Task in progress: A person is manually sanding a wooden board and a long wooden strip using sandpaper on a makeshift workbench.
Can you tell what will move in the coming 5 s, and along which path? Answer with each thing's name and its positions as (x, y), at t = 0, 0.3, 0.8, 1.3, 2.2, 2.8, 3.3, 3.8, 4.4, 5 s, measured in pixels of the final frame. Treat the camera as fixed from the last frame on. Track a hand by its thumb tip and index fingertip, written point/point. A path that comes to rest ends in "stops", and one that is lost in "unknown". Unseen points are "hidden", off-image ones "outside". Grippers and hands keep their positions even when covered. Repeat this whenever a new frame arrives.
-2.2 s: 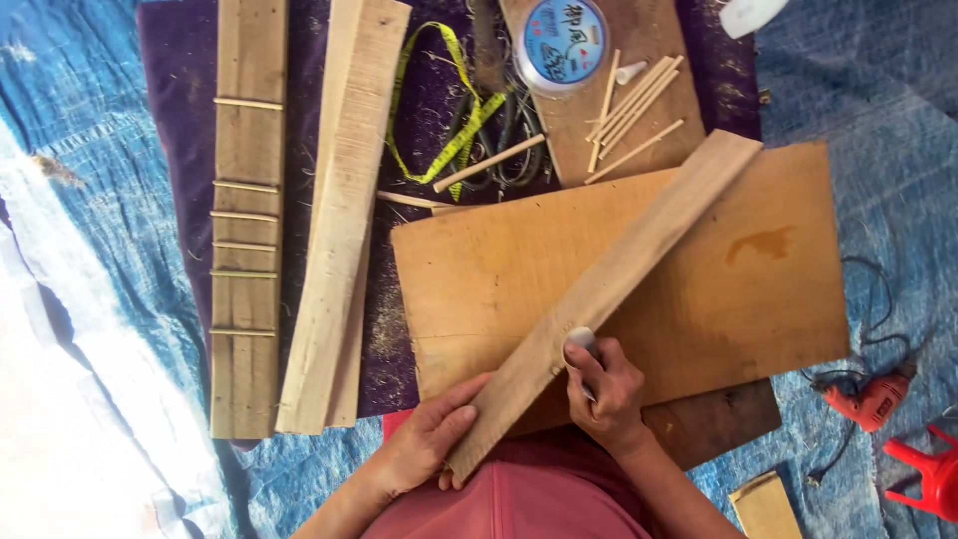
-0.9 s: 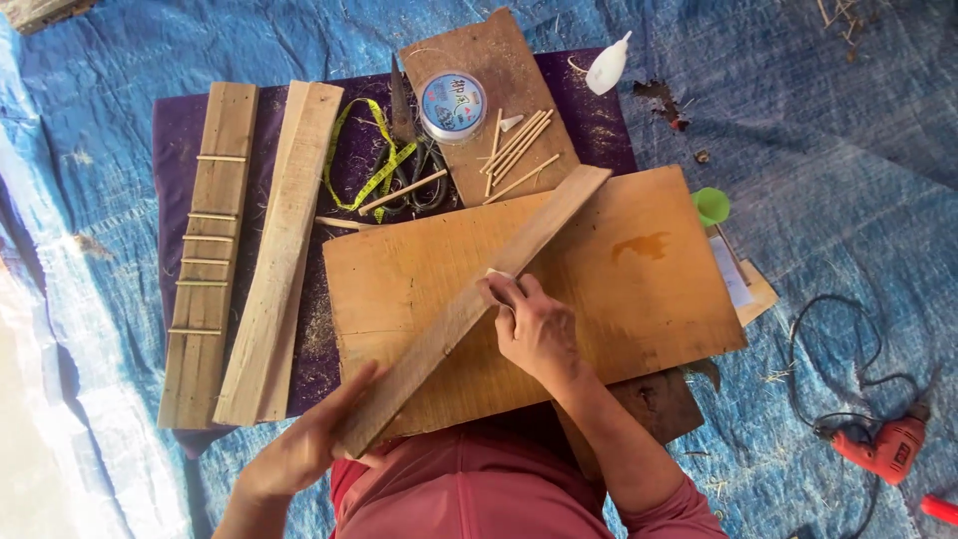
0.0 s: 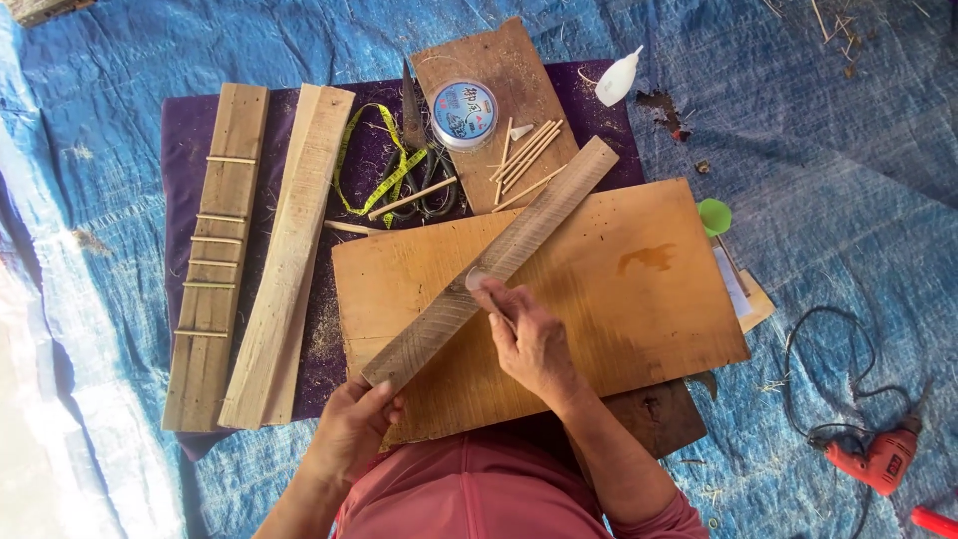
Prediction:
long wooden strip: (491, 269) (501, 281) (511, 311) (513, 315) (505, 317) (503, 320) (506, 312) (493, 321) (502, 320) (508, 321)
small piece of sandpaper: (482, 289) (446, 319) hidden hidden (486, 315) (538, 277) (643, 202) (620, 223) (625, 227) (631, 232)
left hand: (384, 386)/(392, 365) (398, 391)/(411, 372) (387, 399)/(400, 379) (388, 401)/(403, 389) (401, 406)/(405, 408) (401, 412)/(397, 421) (398, 409)/(393, 419) (388, 411)/(404, 394) (388, 406)/(397, 408) (398, 410)/(404, 412)
right hand: (494, 314)/(489, 276) (445, 328)/(438, 318) (561, 275)/(546, 267) (561, 303)/(530, 271) (502, 288)/(506, 279) (557, 250)/(547, 271) (621, 240)/(637, 211) (620, 253)/(617, 223) (575, 276)/(556, 258) (654, 269)/(625, 234)

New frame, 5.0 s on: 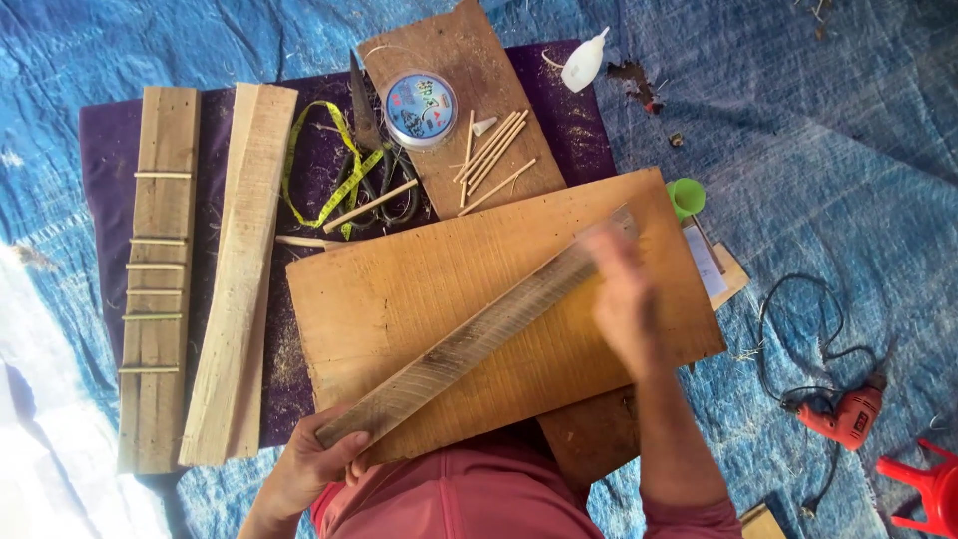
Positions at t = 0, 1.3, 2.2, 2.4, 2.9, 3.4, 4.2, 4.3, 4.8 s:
long wooden strip: (479, 332) (532, 334) (545, 341) (555, 350) (555, 351) (539, 352) stops
small piece of sandpaper: (602, 235) (413, 371) (457, 378) (462, 376) (607, 301) (597, 300) (634, 276) (593, 285) (538, 322)
left hand: (367, 437)/(375, 437) (400, 398)/(412, 365) (408, 419)/(420, 391) (421, 427)/(435, 402) (420, 432)/(435, 409) (401, 435)/(417, 411) stops
right hand: (627, 272)/(596, 239) (434, 399)/(409, 384) (468, 383)/(456, 378) (447, 393)/(452, 342) (617, 295)/(607, 274) (625, 288)/(605, 276) (665, 262)/(642, 248) (621, 274)/(602, 261) (551, 316)/(547, 299)

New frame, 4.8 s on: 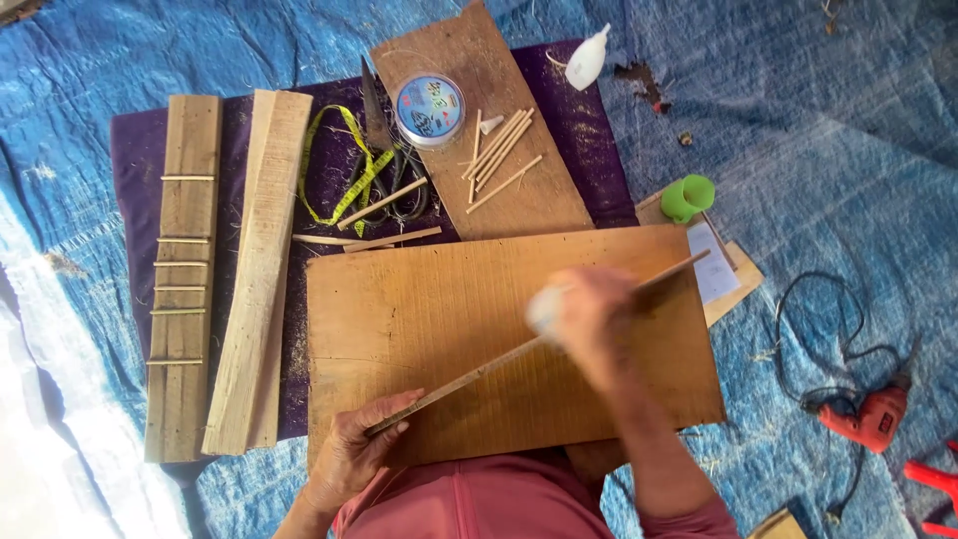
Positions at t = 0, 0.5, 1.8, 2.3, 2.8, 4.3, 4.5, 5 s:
long wooden strip: (539, 340) (538, 339) (532, 335) (524, 336) (518, 332) (516, 304) (513, 302) (505, 298)
small piece of sandpaper: (545, 311) (559, 299) (506, 363) hidden hidden (418, 374) (421, 371) (428, 365)
left hand: (406, 424)/(420, 398) (404, 421)/(417, 398) (400, 414)/(412, 393) (396, 412)/(409, 392) (390, 406)/(409, 391) (408, 423)/(419, 404) (403, 413)/(417, 402) (392, 404)/(400, 380)
right hand: (557, 306)/(553, 289) (578, 285)/(568, 271) (438, 377)/(436, 373) (637, 299)/(598, 277) (607, 300)/(574, 273) (417, 377)/(403, 369) (424, 387)/(396, 386) (482, 336)/(451, 322)

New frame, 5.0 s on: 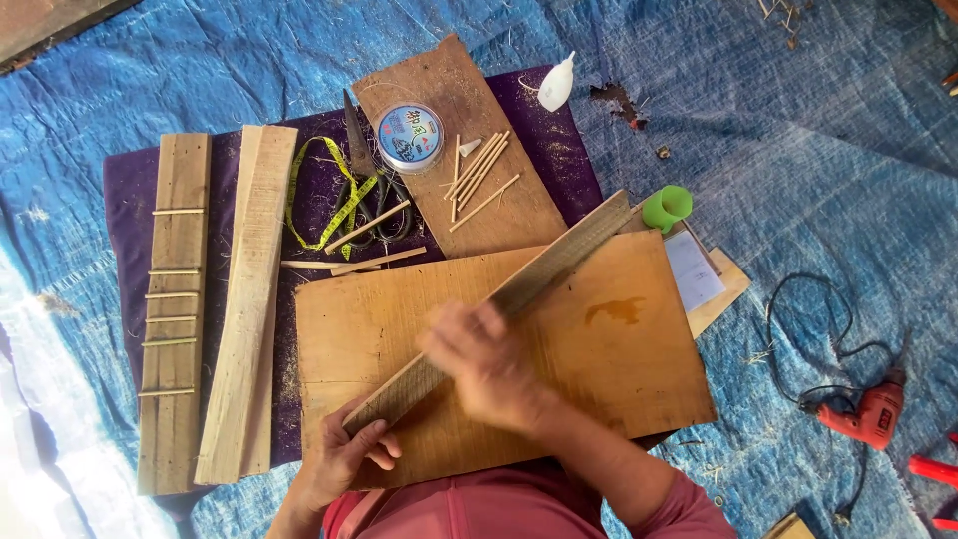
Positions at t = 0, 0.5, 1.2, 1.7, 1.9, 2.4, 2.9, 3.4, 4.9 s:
small piece of sandpaper: (416, 379) (424, 373) (416, 366) (547, 251) (552, 250) (548, 253) (589, 211) (581, 228) hidden
left hand: (383, 422)/(392, 398) (387, 426)/(397, 397) (393, 429)/(402, 395) (391, 428)/(401, 394) (392, 427)/(403, 396) (383, 423)/(391, 394) (377, 416)/(387, 439) (367, 415)/(377, 436) unknown
right hand: (469, 348)/(437, 336) (417, 400)/(402, 372) (422, 341)/(422, 337) (554, 248)/(561, 237) (542, 293)/(551, 247) (543, 274)/(527, 273) (605, 235)/(586, 214) (603, 255)/(575, 238) (490, 314)/(482, 308)

